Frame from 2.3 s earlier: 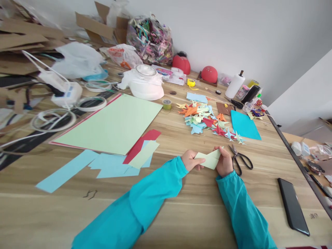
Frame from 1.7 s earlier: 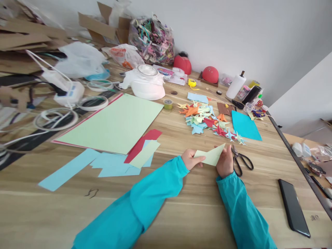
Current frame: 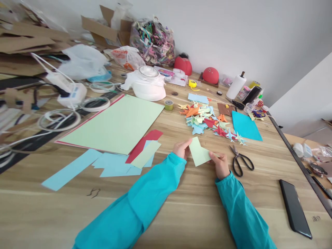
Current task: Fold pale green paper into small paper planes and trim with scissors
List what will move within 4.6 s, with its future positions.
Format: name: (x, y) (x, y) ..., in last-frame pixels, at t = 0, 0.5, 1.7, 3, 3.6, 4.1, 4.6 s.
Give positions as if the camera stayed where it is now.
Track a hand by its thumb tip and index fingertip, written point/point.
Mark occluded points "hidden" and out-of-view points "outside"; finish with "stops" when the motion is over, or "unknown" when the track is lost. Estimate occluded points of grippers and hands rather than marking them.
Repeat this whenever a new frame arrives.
pale green folded paper: (199, 153) (207, 146) (200, 143) (199, 144) (197, 149) stops
black-handled scissors: (239, 158) (239, 158) (236, 159) (212, 166) stops
left hand: (193, 138)/(194, 142) (195, 140)/(198, 141) (202, 146)/(202, 141) (201, 147)/(196, 135) (203, 155)/(204, 151) (205, 156)/(206, 154) (205, 157)/(206, 155)
right hand: (210, 152)/(208, 160) (216, 149)/(214, 150) (237, 166)/(239, 159) (217, 157)/(199, 163) (219, 159)/(206, 153) (219, 159)/(203, 156) (219, 159)/(203, 157)

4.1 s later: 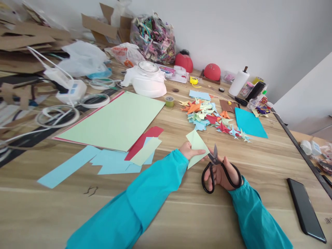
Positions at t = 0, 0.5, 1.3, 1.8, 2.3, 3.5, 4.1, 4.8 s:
pale green folded paper: (198, 147) (200, 146) (199, 146) (201, 148) (202, 151) (201, 155) stops
right hand: (223, 156)/(206, 152) (223, 155)/(206, 154) (226, 154)/(208, 151) (226, 154)/(208, 151) (225, 154)/(208, 151) (228, 153)/(209, 151) stops

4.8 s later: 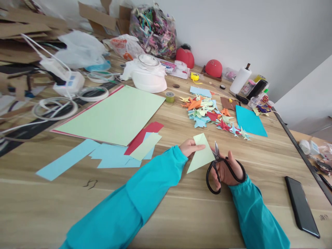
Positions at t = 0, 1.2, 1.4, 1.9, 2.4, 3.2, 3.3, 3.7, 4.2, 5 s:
left hand: (207, 148)/(208, 149) (207, 150)/(208, 150) (207, 154)/(209, 152) (208, 148)/(207, 150) (208, 148)/(206, 152) (208, 147)/(206, 150) (207, 147)/(207, 150) (207, 146)/(207, 150) (208, 150)/(207, 152) (205, 156)/(207, 150)
right hand: (228, 150)/(209, 149) (226, 153)/(207, 156) (225, 154)/(207, 157) (226, 152)/(208, 154) (227, 151)/(208, 151) (230, 149)/(210, 148) (231, 149)/(210, 148) (231, 148)/(210, 147) (229, 150)/(209, 151) (226, 152)/(207, 157)

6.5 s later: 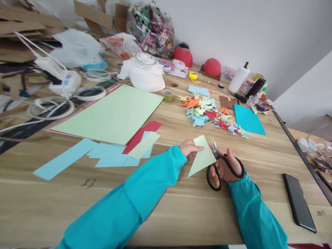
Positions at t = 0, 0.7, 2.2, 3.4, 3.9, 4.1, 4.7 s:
pale green folded paper: (203, 155) (203, 156) (204, 160) (204, 141) (215, 148) stops
black-handled scissors: (219, 160) (219, 160) (219, 160) (225, 154) stops
left hand: (206, 150)/(208, 148) (205, 150)/(208, 148) (207, 148)/(206, 151) (200, 136)/(201, 135) (206, 149)/(211, 142) (208, 147)/(206, 143) (215, 157)/(210, 150)
right hand: (227, 147)/(208, 147) (226, 148)/(208, 148) (227, 148)/(207, 148) (229, 148)/(219, 140) (218, 158)/(228, 135) (217, 158)/(229, 135) (216, 160)/(226, 137)

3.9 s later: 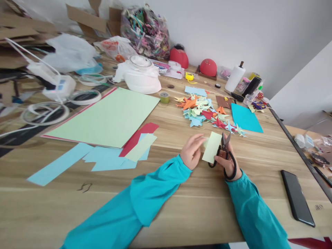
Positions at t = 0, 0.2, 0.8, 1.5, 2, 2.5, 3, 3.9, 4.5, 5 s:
pale green folded paper: (212, 147) (211, 145) (210, 147) (194, 134) (194, 136) (197, 136) (193, 134) (192, 137) stops
black-handled scissors: (224, 151) (225, 151) (223, 153) (215, 161) stops
left hand: (203, 148)/(207, 142) (206, 146)/(203, 142) (212, 156)/(208, 149) (201, 141)/(199, 139) (205, 146)/(201, 142) (197, 137)/(186, 138) (203, 142)/(200, 139) (203, 143)/(203, 142) stops
right hand: (215, 157)/(225, 134) (215, 157)/(226, 134) (213, 159)/(223, 136) (218, 157)/(204, 148) (217, 157)/(207, 146) (213, 160)/(209, 144) (212, 161)/(210, 143) (217, 155)/(204, 149) (223, 147)/(207, 144) (224, 147)/(205, 145)

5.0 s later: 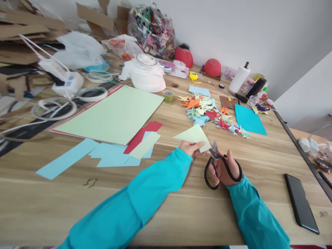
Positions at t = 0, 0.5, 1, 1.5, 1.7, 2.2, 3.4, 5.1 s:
black-handled scissors: (218, 160) (219, 159) (219, 159) (217, 159) (217, 159) (218, 159) (218, 160) (230, 153)
right hand: (227, 148)/(208, 145) (231, 148)/(209, 145) (229, 148)/(209, 145) (229, 149)/(208, 145) (230, 149)/(209, 145) (230, 149)/(209, 146) (228, 151)/(207, 147) (223, 150)/(228, 141)

